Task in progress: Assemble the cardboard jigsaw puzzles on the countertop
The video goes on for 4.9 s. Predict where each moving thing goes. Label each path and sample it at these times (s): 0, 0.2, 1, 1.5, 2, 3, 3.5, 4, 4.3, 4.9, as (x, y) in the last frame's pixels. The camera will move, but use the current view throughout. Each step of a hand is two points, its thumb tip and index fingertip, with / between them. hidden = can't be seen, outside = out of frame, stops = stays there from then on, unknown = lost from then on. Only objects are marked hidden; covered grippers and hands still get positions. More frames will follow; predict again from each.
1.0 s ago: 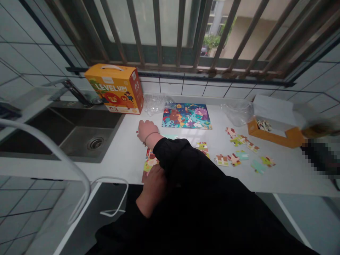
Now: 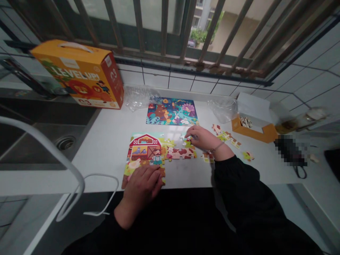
brown and white fence puzzle piece: (236, 142) (236, 142) (236, 142) (236, 142) (236, 142) (236, 142) (240, 144) (214, 156) (180, 172) (170, 177)
right hand: (193, 139)/(185, 138) (191, 140)/(186, 139) (189, 140)/(186, 141) (191, 140)/(187, 141) (189, 140)/(184, 137) (241, 148)/(242, 144) (236, 148)/(236, 141) (214, 161)/(212, 152) (183, 177)/(177, 171) (177, 184)/(174, 183)

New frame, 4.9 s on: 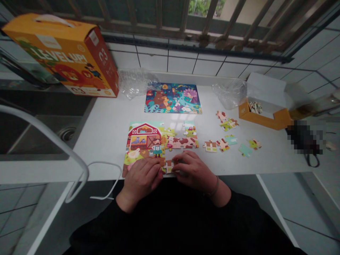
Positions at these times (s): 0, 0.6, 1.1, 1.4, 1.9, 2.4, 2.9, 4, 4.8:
brown and white fence puzzle piece: (169, 166) (168, 166) (169, 167) (170, 167) (190, 158) (196, 156) stops
fence and bush puzzle piece: (233, 123) (233, 123) (233, 123) (233, 123) (233, 123) (233, 123) (233, 123) (235, 123) (179, 160)
right hand: (177, 173)/(173, 172) (176, 173)/(172, 173) (176, 173)/(172, 171) (176, 174)/(172, 169) (195, 165)/(191, 161) (212, 151)/(211, 144) (239, 144)/(236, 138) (236, 125)/(238, 120) (183, 159)/(181, 154)

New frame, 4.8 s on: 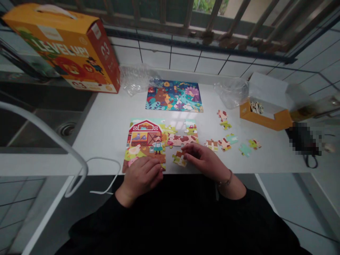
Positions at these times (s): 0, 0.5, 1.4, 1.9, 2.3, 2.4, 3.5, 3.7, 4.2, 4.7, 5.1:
brown and white fence puzzle piece: (182, 162) (187, 159) (196, 154) (185, 163) (182, 163) (182, 163) (186, 163) stops
fence and bush puzzle piece: (179, 157) (168, 163) (171, 164) (171, 164) (171, 164) (171, 164) hidden hidden hidden hidden hidden
brown and white fence puzzle piece: (212, 145) (212, 145) (212, 145) (212, 145) (212, 145) (212, 145) (212, 145) (212, 146) (202, 157) (197, 163) (195, 162)
left hand: (161, 169)/(161, 169) (161, 170)/(162, 168) (162, 170)/(165, 166) (161, 170)/(165, 166) (161, 170)/(164, 166) (161, 170)/(164, 166) (176, 173)/(182, 166) (177, 173)/(182, 166) (177, 172)/(181, 165) (177, 172)/(181, 165) (185, 175)/(188, 162)
right hand: (183, 156)/(181, 151) (175, 159)/(170, 156) (199, 160)/(196, 153) (191, 169)/(184, 165) (189, 169)/(181, 167) (189, 169)/(181, 167) (193, 165)/(185, 162) (209, 153)/(206, 144) (203, 161)/(201, 154) (200, 168)/(194, 161) (199, 167)/(190, 162)

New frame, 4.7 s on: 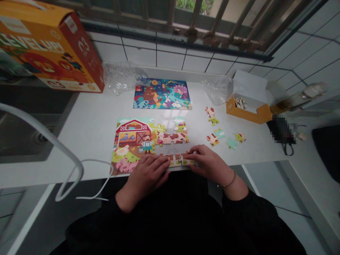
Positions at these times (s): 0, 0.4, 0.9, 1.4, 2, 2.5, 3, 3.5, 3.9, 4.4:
spotted cow and grass puzzle piece: (212, 140) (212, 140) (212, 140) (207, 144) (202, 146) (178, 152) (179, 151) (175, 154) (172, 156) (175, 156)
left hand: (167, 171)/(171, 163) (176, 173)/(179, 160) (176, 170)/(180, 159) (175, 171)/(180, 160) (173, 172)/(175, 164) (164, 168)/(167, 165) stops
right hand: (190, 165)/(184, 158) (190, 164)/(181, 159) (197, 153)/(194, 147) (205, 145)/(207, 141) (203, 151)/(203, 136) (182, 159)/(173, 145) (179, 158)/(177, 141) (180, 154)/(177, 150) (176, 160)/(172, 153) (174, 163)/(176, 151)

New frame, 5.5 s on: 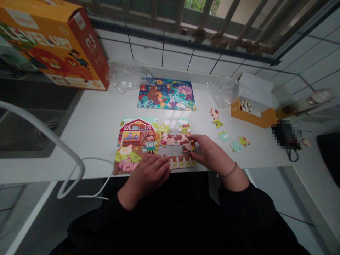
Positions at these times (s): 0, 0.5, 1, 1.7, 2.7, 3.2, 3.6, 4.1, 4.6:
green and pink puzzle piece: (244, 141) (244, 141) (244, 141) (244, 141) (245, 139) (247, 140) (225, 137) (178, 152) (177, 151)
right hand: (191, 152)/(187, 138) (190, 154)/(188, 138) (190, 152)/(186, 141) (188, 153)/(183, 151) (238, 140)/(239, 136) (242, 144)/(250, 136) (226, 139)/(231, 134) (178, 149)/(179, 145) (179, 146)/(178, 144)

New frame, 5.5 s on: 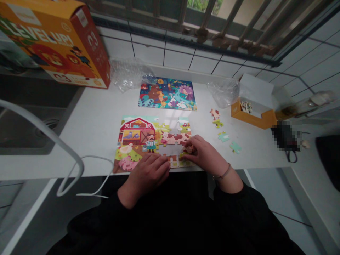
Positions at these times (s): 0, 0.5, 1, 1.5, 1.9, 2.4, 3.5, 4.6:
green and pink puzzle piece: (186, 152) (177, 148) (173, 147) (171, 147) (164, 147) stops
pink spotted cow puzzle piece: (215, 113) (215, 113) (215, 113) (215, 113) (215, 113) (215, 113) (211, 111) (176, 149)
left hand: (167, 169)/(170, 166) (167, 169)/(169, 166) (167, 168)/(173, 162) (166, 169)/(171, 164) (165, 168)/(168, 165) (165, 164)/(171, 157) stops
right hand: (184, 155)/(186, 149) (180, 146)/(180, 144) (180, 146)/(180, 146) (178, 146)/(177, 144) (170, 146)/(170, 145) (170, 147)/(169, 149) (209, 111)/(216, 108) (179, 155)/(175, 150)

